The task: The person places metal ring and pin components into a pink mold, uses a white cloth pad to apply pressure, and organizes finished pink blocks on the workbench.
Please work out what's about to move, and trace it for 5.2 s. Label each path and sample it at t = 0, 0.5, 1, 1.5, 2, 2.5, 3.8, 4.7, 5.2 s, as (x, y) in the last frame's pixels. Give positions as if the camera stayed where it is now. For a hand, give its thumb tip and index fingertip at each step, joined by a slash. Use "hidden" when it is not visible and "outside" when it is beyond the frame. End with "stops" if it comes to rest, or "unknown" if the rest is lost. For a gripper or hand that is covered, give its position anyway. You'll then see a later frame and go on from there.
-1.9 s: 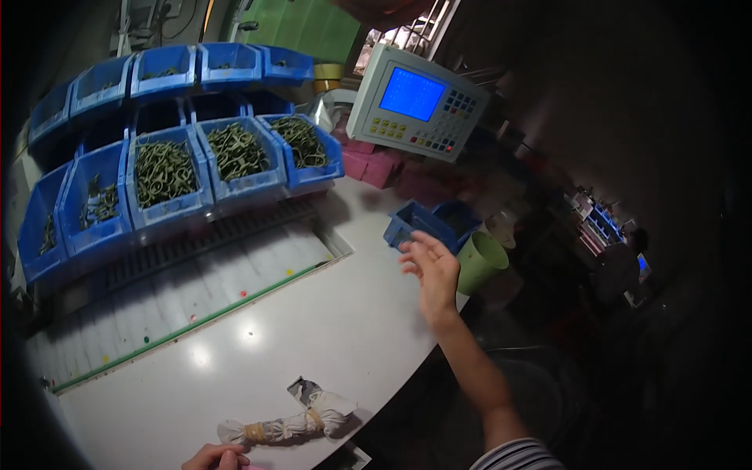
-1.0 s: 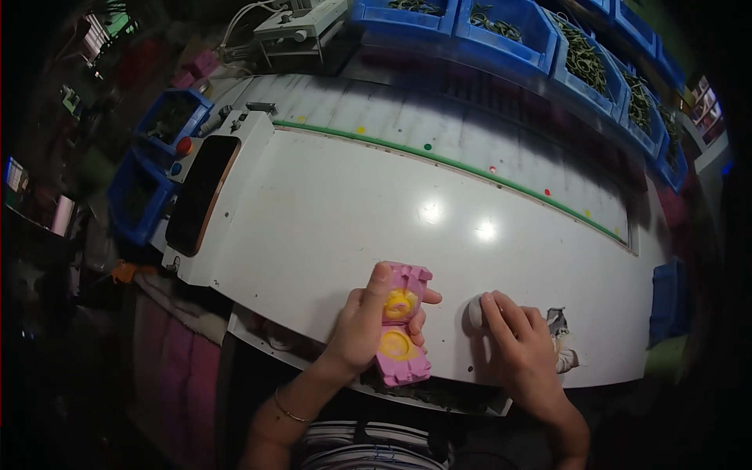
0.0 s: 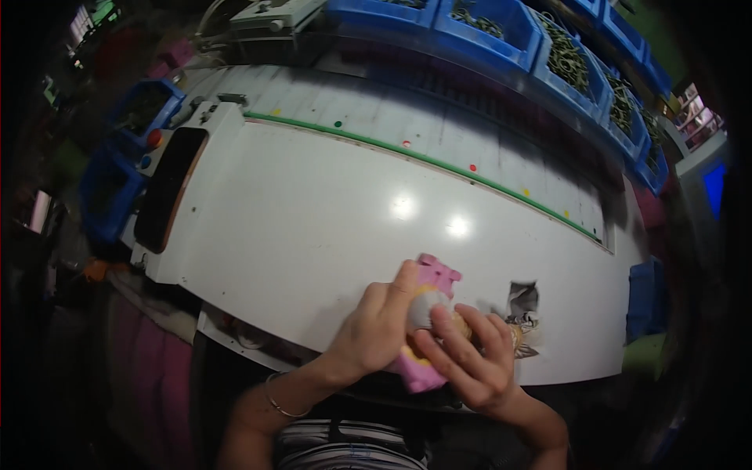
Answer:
white cloth pad bundle: (468, 324) hidden hidden hidden (481, 315) (500, 281) (447, 311) (491, 313) (491, 313)
pink mold with yellow cavity: (425, 323) (461, 314) (467, 306) (456, 334) (405, 300) (400, 296) (427, 314) (439, 315) (367, 207)
left hand: (396, 271)/(416, 289) (487, 336)/(471, 269) (485, 339)/(456, 277) (452, 280)/(475, 313) (384, 241)/(422, 269) (380, 239)/(414, 268) (404, 255)/(441, 290) (414, 309)/(443, 271) (336, 163)/(378, 173)
right hand: (444, 349)/(431, 330) (483, 327)/(480, 314) (512, 300)/(489, 284) (461, 375)/(461, 369) (483, 341)/(491, 291) (504, 322)/(500, 279) (469, 356)/(448, 318) (437, 327)/(448, 292) (454, 292)/(458, 260)

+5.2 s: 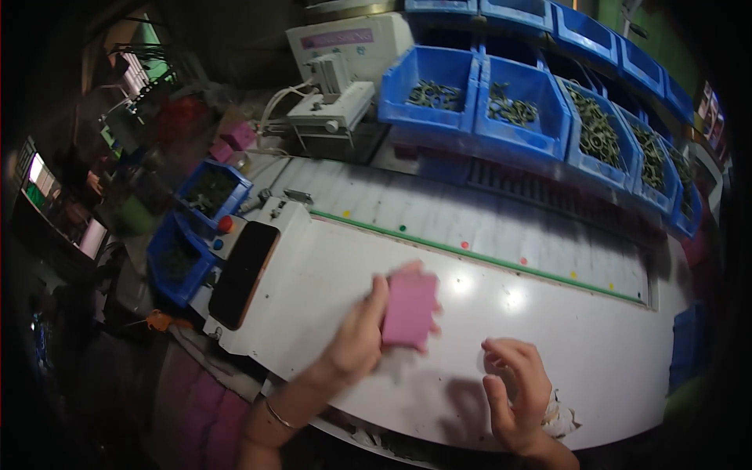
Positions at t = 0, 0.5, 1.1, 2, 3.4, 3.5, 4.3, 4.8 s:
pink mold with yellow cavity: (409, 310) (324, 159) (310, 167) hidden hidden hidden hidden hidden
left hand: (382, 270)/(421, 271) (324, 171)/(312, 160) (377, 196)/(371, 199) (433, 206)/(431, 198) (568, 207)/(559, 185) (569, 207)/(560, 186) (570, 210)/(560, 187) (576, 217)/(568, 192)
right hand: (485, 375)/(489, 349) (456, 389)/(449, 377) (450, 411)/(445, 400) (609, 313)/(607, 300) (619, 217)/(610, 188) (618, 219)/(613, 187) (625, 206)/(631, 198) (641, 210)/(641, 203)

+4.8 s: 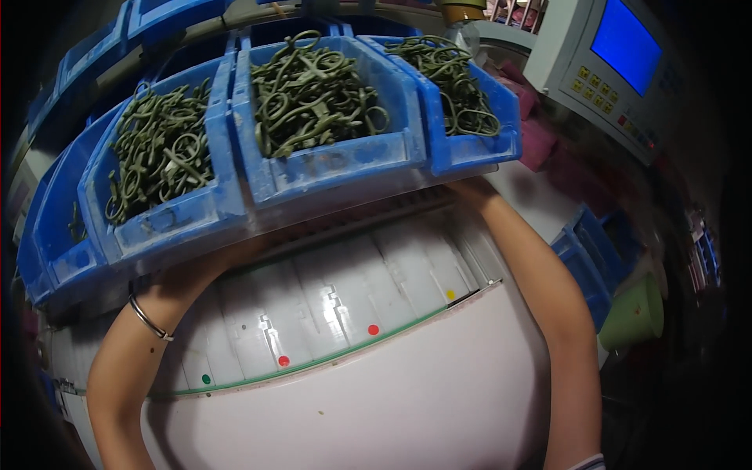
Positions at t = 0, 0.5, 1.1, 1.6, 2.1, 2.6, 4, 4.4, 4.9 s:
row of seven pink molds: hidden (343, 216) (276, 244) (317, 244) (277, 296) (222, 425) (197, 372) (157, 442) (157, 442)
left hand: (298, 237)/(281, 205) (299, 255)/(273, 209) (244, 292)/(208, 242) (314, 297)/(271, 290) (276, 388)/(220, 338) outside/(158, 416) unknown
right hand: (421, 155)/(422, 141) (409, 134)/(415, 115) (370, 146)/(382, 118) (381, 147)/(391, 122) (338, 187)/(342, 152) (319, 434)/(324, 365) (268, 387)/(219, 337) (174, 461)/(146, 447) unknown

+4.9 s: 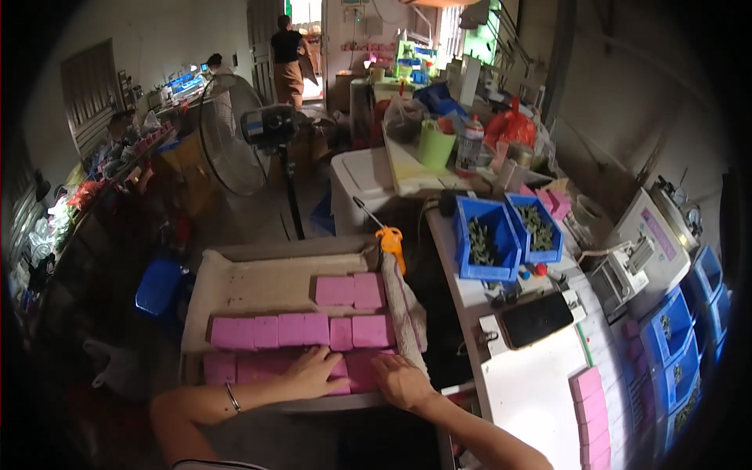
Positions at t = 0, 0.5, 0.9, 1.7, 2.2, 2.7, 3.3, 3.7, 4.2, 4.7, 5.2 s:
pink mold with yellow cavity: (385, 367) (386, 367) (387, 369) (357, 363) (502, 462) outside outside stops
pink mold with orange writing: (361, 370) (362, 369) (363, 373) (331, 364) (478, 450) outside outside stops
pair of yellow-dotted pink molds: (317, 376) (320, 372) (320, 374) (291, 367) (331, 356) (536, 436) (539, 426) (539, 426) (539, 426) (539, 426) (547, 437)
pair of yellow-dotted pink molds: (261, 369) (261, 369) (261, 369) (261, 369) (261, 369) (261, 369) (261, 369) (269, 375) (275, 374) (275, 370) (284, 372)
left hand: (346, 383)/(339, 358) (350, 376)/(337, 356) (347, 365)/(333, 361) (326, 379)/(316, 353) (344, 347)/(346, 326) (556, 440)/(562, 417) (235, 370)/(222, 350) (276, 392)/(272, 352) (280, 382)/(270, 355) (271, 370)/(270, 349) (281, 343)/(276, 339)
right hand: (377, 380)/(375, 363) (363, 367)/(371, 346) (364, 360)/(373, 348) (339, 372)/(357, 357) (491, 446)/(511, 441) (557, 459)/(563, 458) (466, 425)/(473, 414) (378, 429)/(383, 419) (353, 420)/(357, 416) (485, 420)/(503, 396) (513, 431)/(532, 417)

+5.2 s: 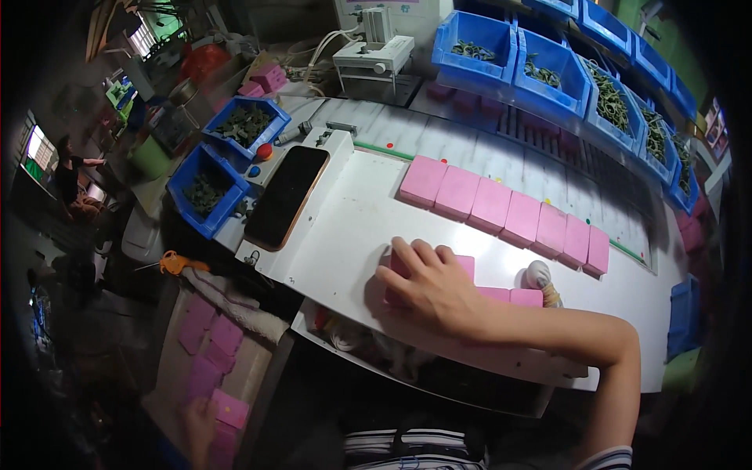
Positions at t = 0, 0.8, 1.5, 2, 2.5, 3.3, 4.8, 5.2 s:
pink mold with yellow cavity: (526, 301) (550, 324) (572, 303) (572, 303) (572, 303) (572, 303) (526, 324) (519, 325)
pink mold with orange writing: (493, 298) (506, 325) (524, 285) stops
pair of yellow-dotted pink molds: (432, 280) (471, 268) stops
pair of yellow-dotted pink molds: (226, 423) (411, 254) (411, 245) (407, 234) (403, 224) (403, 224) (390, 231) (390, 231)
left hand: (212, 405)/(211, 405) (418, 294)/(417, 227) (391, 304)/(415, 228) (398, 288)/(416, 222) (392, 290)/(408, 226) (390, 289)/(406, 224) (545, 366)/(535, 296) (536, 332)/(532, 318)
right hand: (390, 304)/(394, 275) (503, 360)/(521, 294) (551, 299)/(577, 245) unknown

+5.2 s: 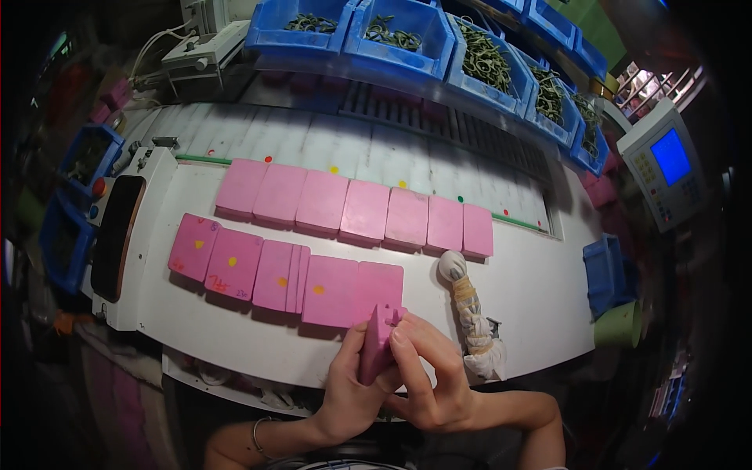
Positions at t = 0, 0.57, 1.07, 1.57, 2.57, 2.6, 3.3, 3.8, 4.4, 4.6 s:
pink mold with yellow cavity: (380, 342) (356, 357) (370, 371) (371, 368) (375, 397) (375, 398) (345, 401) (369, 405) hidden hidden
dark green ring piece: hidden (347, 333) (375, 356) (371, 350) (381, 343) (381, 343) (369, 355) (399, 360) (601, 102) hidden
left hand: (397, 355)/(396, 332) (298, 322)/(385, 313) (349, 334)/(389, 348) (339, 313)/(383, 340) (392, 367)/(390, 358) (392, 366)/(389, 357) (365, 379)/(364, 371) (400, 385)/(397, 372) (412, 389)/(395, 387) (398, 363)/(394, 369)
right hand: (393, 365)/(390, 335) (376, 448)/(355, 429) (389, 364)/(398, 333) (378, 385)/(388, 363) (402, 367)/(406, 344) (405, 368)/(406, 343) (393, 384)/(397, 373) (423, 357)/(418, 336) (599, 101)/(597, 104) (615, 111)/(609, 105)

